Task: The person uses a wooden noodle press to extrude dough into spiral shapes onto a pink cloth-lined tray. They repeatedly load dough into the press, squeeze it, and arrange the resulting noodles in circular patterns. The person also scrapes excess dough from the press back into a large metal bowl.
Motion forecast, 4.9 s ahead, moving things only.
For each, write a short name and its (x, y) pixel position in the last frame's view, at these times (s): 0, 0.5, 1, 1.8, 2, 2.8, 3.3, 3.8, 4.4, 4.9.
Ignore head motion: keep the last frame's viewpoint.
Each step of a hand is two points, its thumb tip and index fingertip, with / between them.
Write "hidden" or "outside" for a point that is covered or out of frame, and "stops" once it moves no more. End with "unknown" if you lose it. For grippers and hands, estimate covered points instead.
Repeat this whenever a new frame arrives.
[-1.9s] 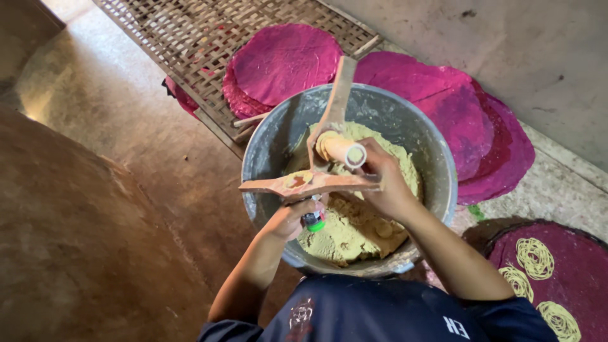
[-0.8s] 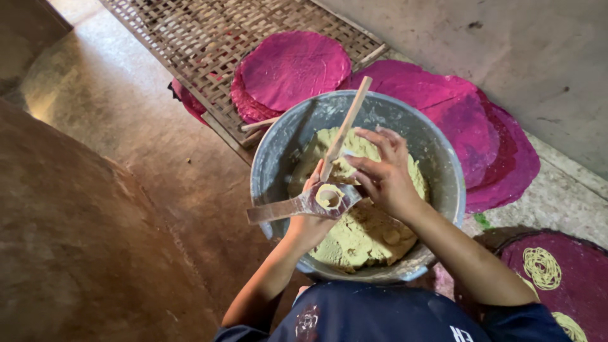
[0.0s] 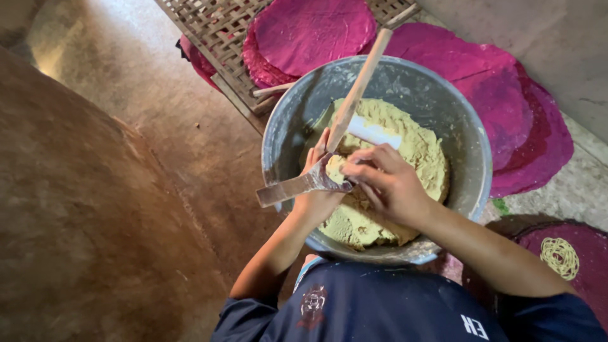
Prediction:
wooden noodle press: (333, 160) (337, 161) (337, 158) (338, 162) (292, 142) (288, 140) (297, 137) (341, 155) (310, 127) (318, 106)
thin wooden spatula: hidden hidden hidden hidden (361, 172) (379, 193) (390, 206) (363, 165) (363, 174) (373, 174)
left hand: (352, 180)/(334, 137) (353, 178)/(339, 142) (350, 174)/(343, 153) (349, 175)/(340, 144) (322, 149)/(286, 115) (311, 145)/(269, 115) (322, 145)/(308, 122) (354, 180)/(352, 150) (320, 138)/(302, 101) (325, 117)/(317, 81)
right hand: (357, 183)/(347, 171) (384, 189)/(348, 171) (385, 190)/(352, 160) (379, 194)/(350, 180) (392, 169)/(375, 157) (317, 185)/(319, 187) (413, 211)/(397, 204) (411, 174)/(401, 167) (375, 187)/(364, 160) (382, 193)/(372, 168)

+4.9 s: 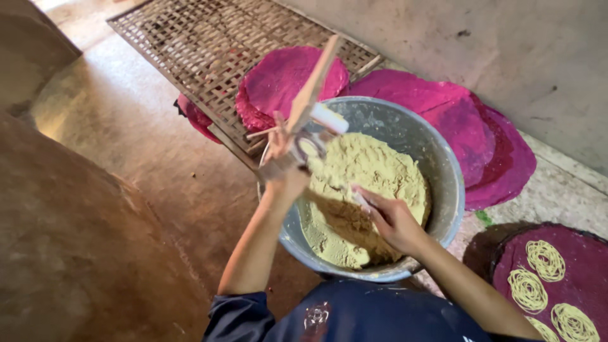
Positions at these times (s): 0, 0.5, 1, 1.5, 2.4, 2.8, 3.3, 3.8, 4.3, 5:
wooden noodle press: (301, 138) (477, 216) outside outside outside outside outside outside outside outside
thin wooden spatula: (359, 198) (345, 194) (332, 191) stops
round black perforated tray: (551, 285) (551, 285) (551, 285) outside (567, 292) (564, 267) outside stops
pink sheet with noodle spirals: (554, 285) (554, 285) (554, 285) (589, 309) (539, 299) (554, 276) outside stops
left hand: (309, 147)/(298, 116) (431, 259)/(448, 236) outside outside (485, 246)/(476, 227) (474, 257)/(461, 233) (600, 201)/outside (579, 190)/(596, 198) (585, 179)/(602, 189) (606, 170)/outside
right hand: (368, 213)/(356, 190) (568, 209)/(505, 157) outside outside outside outside outside outside outside outside

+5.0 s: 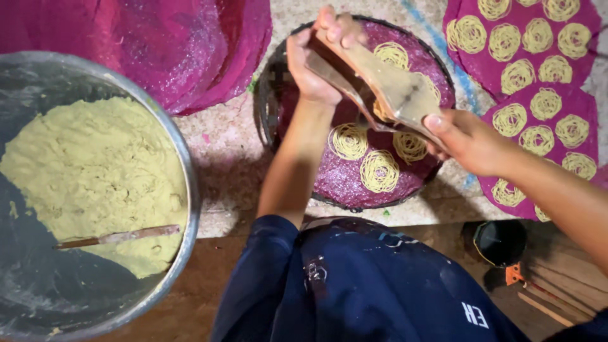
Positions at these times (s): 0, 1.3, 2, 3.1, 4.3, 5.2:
wooden noodle press: (385, 93) (356, 82) (344, 81) (344, 66) (306, 102) (324, 87)
left hand: (303, 31)/(325, 30) (251, 24)/(282, 32) (244, 30)/(274, 40) (312, 77)/(326, 69) (214, 69)/(242, 80) (233, 51)/(258, 60)
right hand: (432, 119)/(434, 152) (397, 91)/(401, 129) (384, 86)/(397, 122) (385, 76)/(386, 94) (344, 104)/(358, 121) (363, 90)/(373, 109)

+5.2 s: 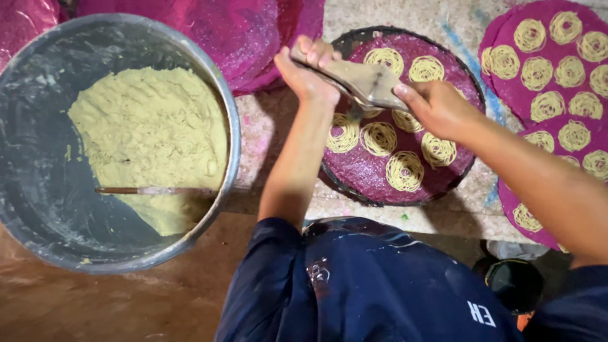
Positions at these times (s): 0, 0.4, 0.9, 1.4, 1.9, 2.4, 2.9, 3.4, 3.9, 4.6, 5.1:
wooden noodle press: (361, 84) (358, 87) (410, 70) (523, 111) (434, 212) (299, 252) (84, 273) (121, 179) (168, 174) stops
pink sheet with noodle spirals: (397, 120) (397, 120) (397, 120) (397, 120) (397, 120) (397, 120) (397, 120) (397, 120) (380, 128) (390, 128) (394, 128)
left hand: (283, 45)/(304, 53) (321, 87)/(337, 88) (324, 132)/(337, 108) (337, 131)/(346, 115) (468, 222)/(478, 179) (337, 248)/(324, 225) (124, 264)/(117, 251) (121, 205)/(116, 196) (315, 118)/(315, 102) (326, 104)/(322, 98) (326, 118)/(325, 105)
right hand: (398, 91)/(406, 111) (393, 96)/(396, 105) (444, 103)/(424, 120) (547, 164)/(496, 154) (462, 238)/(462, 206) (422, 199)/(409, 176) (247, 192)/(233, 176) (401, 180)/(411, 180) (457, 132)/(468, 128) (465, 128)/(474, 123) (479, 120)/(484, 116)

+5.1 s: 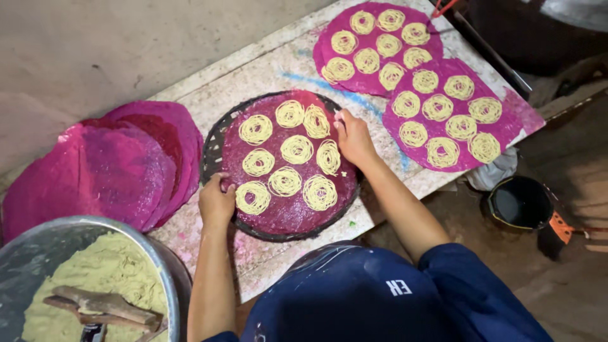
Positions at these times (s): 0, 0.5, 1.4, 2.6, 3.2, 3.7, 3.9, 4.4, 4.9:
wooden noodle press: (100, 311) (100, 311) (100, 311) (100, 311) (100, 311) (101, 339) outside outside outside
pink sheet with noodle spirals: (288, 163) (297, 161) (385, 123) (488, 110) hidden hidden hidden hidden hidden
left hand: (233, 187)/(227, 178) (239, 184)/(231, 178) (328, 94)/(322, 91) (238, 209)/(225, 203) outside outside outside outside outside
right hand: (337, 122)/(338, 118) (344, 121)/(345, 117) (450, 87)/(449, 84) (404, 120)/(401, 112) (178, 316)/(161, 295) (187, 323)/(141, 301) (222, 330)/(164, 336) (328, 312)/(324, 295) (93, 333)/outside

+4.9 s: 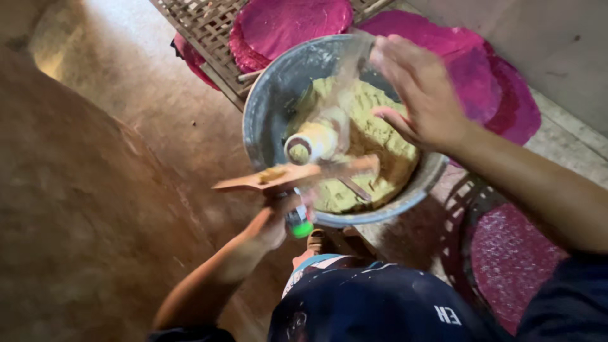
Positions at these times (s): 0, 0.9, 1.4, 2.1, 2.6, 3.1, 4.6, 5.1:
wooden noodle press: (309, 157) (246, 129) (249, 129) (250, 125) (250, 123) (249, 111) (274, 137) (255, 130)
thin wooden spatula: (353, 187) (353, 187) (353, 187) (311, 154) (332, 167) (357, 183) (308, 128) (300, 126)
left hand: (298, 196)/(307, 186) (257, 151)/(242, 132) (259, 152)/(248, 138) (258, 142)/(245, 131) (258, 143)/(241, 125) (257, 130)/(234, 104) (276, 146)/(269, 115) (269, 145)/(259, 114)
right hand: (378, 118)/(380, 73) (320, 120)/(329, 99) (305, 100)/(307, 80) (323, 169)/(331, 164) (302, 166)/(308, 169) (375, 187)/(361, 178) (375, 139)/(357, 128) (357, 139)/(339, 126)

